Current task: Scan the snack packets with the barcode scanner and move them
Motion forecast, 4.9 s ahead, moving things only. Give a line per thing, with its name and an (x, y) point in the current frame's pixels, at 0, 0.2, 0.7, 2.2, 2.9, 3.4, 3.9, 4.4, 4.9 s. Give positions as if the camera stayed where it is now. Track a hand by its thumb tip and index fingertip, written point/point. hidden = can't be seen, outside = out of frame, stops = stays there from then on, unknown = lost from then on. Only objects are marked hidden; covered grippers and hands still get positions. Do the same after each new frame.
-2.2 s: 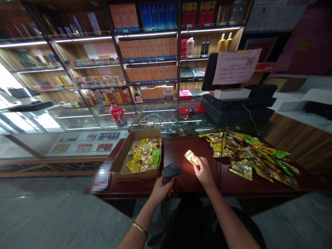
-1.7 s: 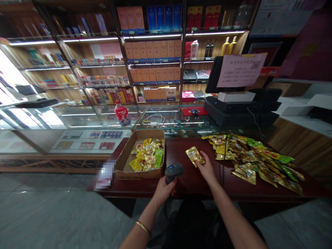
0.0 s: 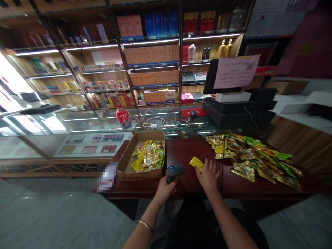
yellow snack packet: (197, 163) (196, 165) (198, 165) (152, 152) hidden hidden hidden hidden hidden
gold foil snack packet: hidden hidden hidden hidden (204, 149) (201, 161) (200, 161) (203, 161) hidden
right hand: (199, 167)/(205, 160) (197, 168)/(200, 161) (199, 169)/(204, 158) (168, 146)/(169, 140) (202, 151)/(204, 150) (201, 166)/(205, 157) (201, 165)/(203, 155) (201, 165)/(206, 156) (167, 151)/(170, 140)

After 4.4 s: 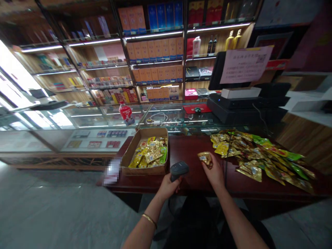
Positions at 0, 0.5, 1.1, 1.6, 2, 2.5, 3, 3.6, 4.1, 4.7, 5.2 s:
yellow snack packet: (222, 149) (222, 149) (215, 148) (200, 160) (202, 160) (200, 162) (200, 161) (200, 161) (200, 161) (200, 163) (198, 153)
right hand: (204, 162)/(209, 153) (169, 148)/(172, 137) (208, 154)/(215, 148) (202, 165)/(202, 158) (202, 164)/(206, 155) (201, 167)/(203, 157) (201, 167)/(204, 158) (201, 167)/(204, 158) (201, 167)/(204, 158) (201, 167)/(204, 157) (197, 156)/(202, 148)

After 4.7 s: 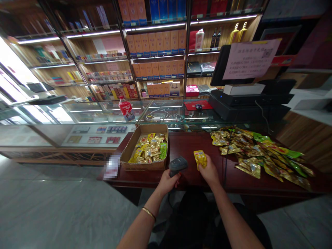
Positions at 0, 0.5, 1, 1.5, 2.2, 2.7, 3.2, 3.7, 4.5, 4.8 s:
yellow snack packet: (200, 159) (198, 150) (147, 150) stops
gold foil snack packet: hidden hidden hidden hidden hidden (202, 154) (205, 151) (204, 152) (205, 153) (181, 133)
yellow snack packet: hidden hidden hidden (203, 138) (193, 158) (196, 160) (198, 161) stops
right hand: (200, 163)/(203, 154) (197, 152)/(202, 145) (198, 142)/(199, 137) (207, 143)/(211, 139) (200, 164)/(198, 154) (200, 159)/(207, 153) (205, 161)/(205, 151) (206, 160)/(204, 151) (205, 159)/(207, 151) (182, 140)/(185, 131)

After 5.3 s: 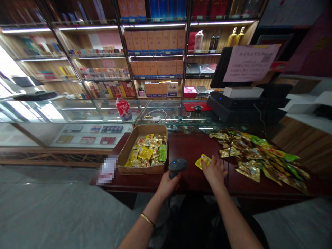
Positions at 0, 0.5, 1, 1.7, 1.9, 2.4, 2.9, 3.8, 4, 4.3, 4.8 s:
yellow snack packet: (203, 162) (206, 161) (210, 160) (210, 160) (210, 160) (204, 149) (146, 143) (146, 143) hidden hidden hidden
gold foil snack packet: hidden hidden hidden hidden hidden hidden hidden (202, 163) (203, 156) stops
left hand: (183, 174)/(179, 177) (183, 176)/(179, 180) (184, 178)/(179, 182) (184, 178)/(179, 186) (183, 178)/(179, 185) (183, 176)/(180, 179) stops
right hand: (205, 161)/(213, 157) (207, 164)/(206, 162) (208, 163)/(209, 160) (211, 165)/(210, 160) (211, 165)/(210, 160) (201, 151)/(201, 148) (207, 152)/(213, 149) (202, 162)/(207, 153) (203, 163)/(204, 157) stops

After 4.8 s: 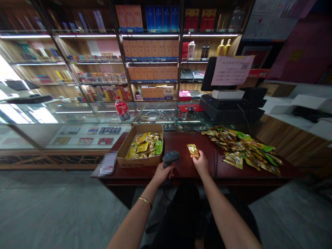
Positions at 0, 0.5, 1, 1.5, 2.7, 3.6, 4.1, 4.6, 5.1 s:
gold foil snack packet: (193, 150) (193, 153) (163, 136) hidden hidden hidden hidden hidden hidden
gold foil snack packet: hidden hidden hidden (206, 132) (189, 149) (190, 149) (159, 134) hidden hidden
gold foil snack packet: hidden hidden hidden hidden (204, 138) (204, 138) (204, 138) (201, 140) (201, 154)
right hand: (194, 156)/(196, 151) (194, 156)/(196, 151) (171, 139)/(172, 134) (210, 132)/(213, 129) (192, 155)/(192, 148) (194, 154)/(195, 148) (169, 135)/(169, 130) (195, 145)/(196, 141) (202, 150)/(195, 148)

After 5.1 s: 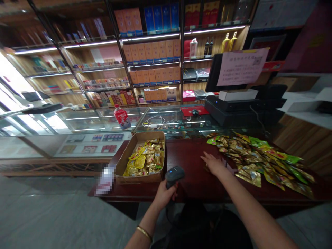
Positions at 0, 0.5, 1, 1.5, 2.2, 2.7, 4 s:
gold foil snack packet: (209, 167) (199, 164) (198, 164) (198, 164) (174, 150) hidden hidden
gold foil snack packet: hidden hidden hidden hidden hidden (222, 151) (203, 161)
right hand: (210, 161)/(202, 158) (197, 166)/(198, 160) (196, 167)/(199, 163) (198, 167)/(200, 164) (178, 155)/(178, 153) (206, 151)/(211, 147) (204, 166)/(206, 156)

